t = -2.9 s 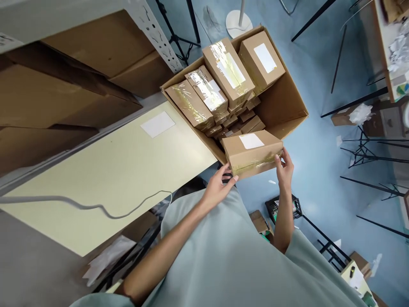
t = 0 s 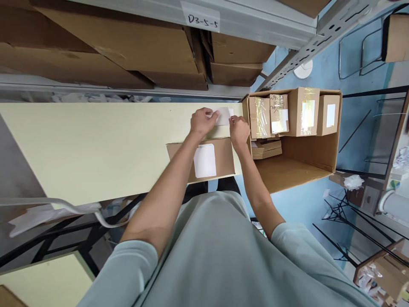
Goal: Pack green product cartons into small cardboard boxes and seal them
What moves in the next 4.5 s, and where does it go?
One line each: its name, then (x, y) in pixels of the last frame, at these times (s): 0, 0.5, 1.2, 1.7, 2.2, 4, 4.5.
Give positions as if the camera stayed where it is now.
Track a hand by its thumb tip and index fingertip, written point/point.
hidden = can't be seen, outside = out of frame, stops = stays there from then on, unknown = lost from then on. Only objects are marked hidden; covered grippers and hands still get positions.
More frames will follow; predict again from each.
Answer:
white shipping label: (220, 116) (199, 118) (188, 138) (223, 172) (232, 174) outside outside
left hand: (217, 115)/(213, 116) (188, 111)/(186, 112) (177, 135)/(168, 137) (190, 262)/(202, 216) (197, 271)/(195, 249) outside outside
right hand: (230, 119)/(228, 120) (211, 124)/(206, 113) (192, 116)/(198, 120) (212, 202)/(226, 193) (223, 213)/(225, 197) unknown

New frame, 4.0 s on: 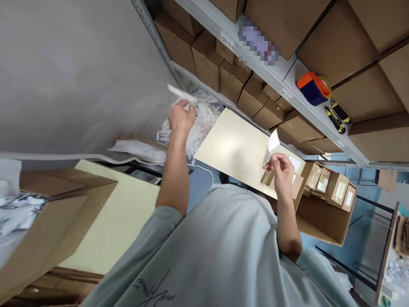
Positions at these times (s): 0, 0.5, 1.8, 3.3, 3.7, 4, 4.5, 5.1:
white shipping label: (272, 146) (274, 160) (302, 198) (301, 184) (299, 185) (295, 187) (288, 181) (285, 180)
white label backing paper: (181, 94) (188, 84) hidden hidden hidden hidden hidden hidden
left hand: (199, 108)/(191, 101) (261, 154)/(257, 153) (299, 199)/(295, 198) (299, 189)/(291, 188) (293, 187)/(289, 186) (292, 188)/(288, 187) (282, 178)/(281, 179) (279, 177)/(278, 178)
right hand: (273, 155)/(271, 160) (284, 173)/(280, 174) (310, 200)/(307, 200) (308, 200)/(302, 201) (307, 193)/(302, 192) (300, 189)/(296, 190) (291, 181)/(290, 184) (289, 182)/(287, 184)

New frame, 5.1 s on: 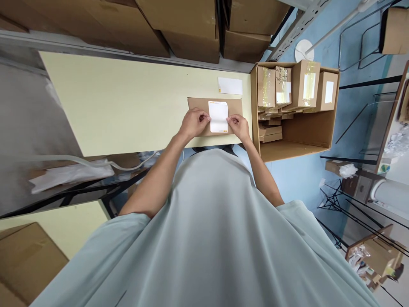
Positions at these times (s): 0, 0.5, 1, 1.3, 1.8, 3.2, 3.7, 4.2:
taped brown cardboard box with white label: (215, 116) (215, 116) (215, 116) (215, 116) (215, 116) (226, 120) (289, 145) (292, 137)
white shipping label: (219, 118) (219, 118) (218, 117) (218, 117) (218, 116) (231, 112) (293, 136) (293, 130)
left hand: (209, 119)/(209, 120) (216, 126)/(209, 120) (213, 111)/(209, 118) (213, 110)/(211, 108) (218, 122)/(218, 105) (204, 125)/(200, 120) (283, 153)/(277, 142) unknown
right hand: (226, 117)/(227, 121) (226, 117)/(227, 120) (221, 111)/(228, 117) (227, 108)/(227, 109) (214, 118)/(219, 104) (243, 134)/(252, 123) (303, 148)/(306, 144) (307, 136)/(310, 137)

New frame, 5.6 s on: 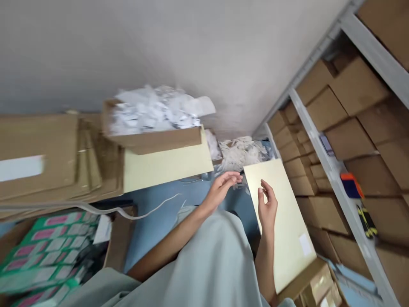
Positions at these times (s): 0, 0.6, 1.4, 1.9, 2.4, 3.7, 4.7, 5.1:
green product carton with pink picture: hidden (31, 299) (31, 299) (31, 299) (38, 304) outside (222, 207) (255, 199)
left hand: (239, 178)/(240, 177) (11, 205)/(39, 201) outside outside unknown
right hand: (260, 189)/(260, 182) (114, 150)/(116, 147) unknown

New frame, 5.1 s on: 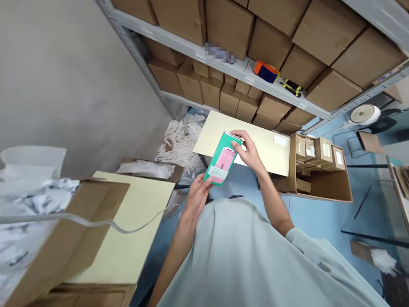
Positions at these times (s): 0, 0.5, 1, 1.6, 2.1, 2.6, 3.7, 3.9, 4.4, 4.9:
green product carton with pink picture: (223, 158) (238, 140) (251, 128) (252, 122) (240, 117) (239, 118) (239, 122) (242, 125) (240, 123) (239, 124)
left hand: (213, 176)/(207, 175) (224, 146)/(228, 148) (250, 134)/(242, 130) (247, 124)/(244, 123) (232, 121)/(234, 122) (233, 121)/(230, 119) (233, 125)/(233, 125) (233, 123)/(235, 125) (235, 126)/(233, 125) (237, 127)/(231, 123)
right hand: (231, 141)/(228, 136) (253, 118)/(251, 120) (263, 106)/(260, 111) (262, 100)/(259, 103) (257, 92)/(251, 94) (247, 94)/(247, 99) (254, 94)/(248, 98) (250, 98)/(247, 100) (250, 98)/(247, 101) (245, 102)/(246, 105)

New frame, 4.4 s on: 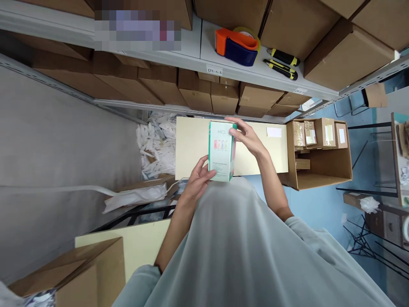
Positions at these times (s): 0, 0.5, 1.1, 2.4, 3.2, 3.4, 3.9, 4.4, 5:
green product carton with pink picture: (222, 151) (221, 149) (225, 153) (221, 153) (221, 151) (225, 152) (220, 151) (224, 148) (214, 164)
left hand: (216, 171)/(213, 157) (219, 169)/(210, 153) (213, 172)/(214, 157) (212, 171)/(214, 159) (210, 167)/(214, 158) (210, 164)/(215, 157) (207, 166)/(213, 160) (211, 161)/(212, 158) (202, 140)/(216, 147)
right hand: (227, 130)/(223, 122) (221, 132)/(224, 124) (223, 134)/(222, 125) (231, 133)/(225, 123) (231, 131)/(227, 124) (227, 132)/(225, 125) (231, 131)/(226, 121) (227, 132)/(228, 125) (208, 188)/(205, 183)

